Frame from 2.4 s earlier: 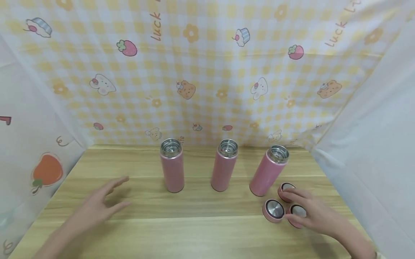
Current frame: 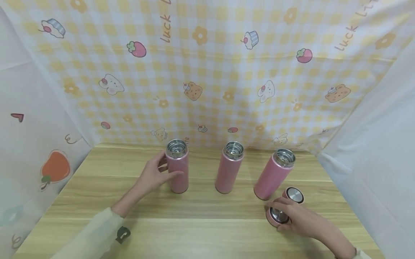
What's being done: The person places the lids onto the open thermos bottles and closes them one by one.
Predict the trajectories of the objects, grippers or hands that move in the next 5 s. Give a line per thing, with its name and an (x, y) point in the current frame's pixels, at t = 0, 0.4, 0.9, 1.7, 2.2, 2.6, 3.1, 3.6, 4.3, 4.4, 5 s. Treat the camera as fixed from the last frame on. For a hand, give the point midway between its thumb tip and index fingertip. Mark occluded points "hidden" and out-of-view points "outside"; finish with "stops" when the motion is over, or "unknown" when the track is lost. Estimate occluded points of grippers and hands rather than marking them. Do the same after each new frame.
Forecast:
pink thermos lid with steel top: (278, 216) (271, 216) (262, 214) (249, 209) (241, 207) (236, 205) (232, 201) (227, 196) (215, 186) (213, 183) (206, 169)
right hand: (270, 220) (265, 221) (255, 217) (243, 212) (234, 210) (229, 207) (225, 204) (220, 199) (208, 190) (206, 187) (198, 175)

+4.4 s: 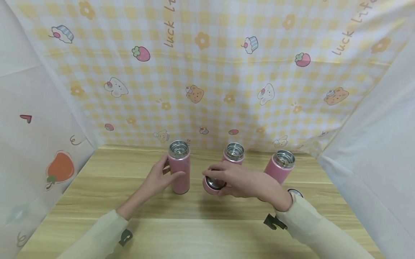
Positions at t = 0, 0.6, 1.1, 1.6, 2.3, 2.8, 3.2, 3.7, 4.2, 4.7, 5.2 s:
pink thermos lid with steel top: (214, 183) (207, 169) (199, 157) (187, 145) (177, 145) stops
right hand: (208, 187) (200, 175) (190, 161) (178, 149) (170, 152) (173, 155) stops

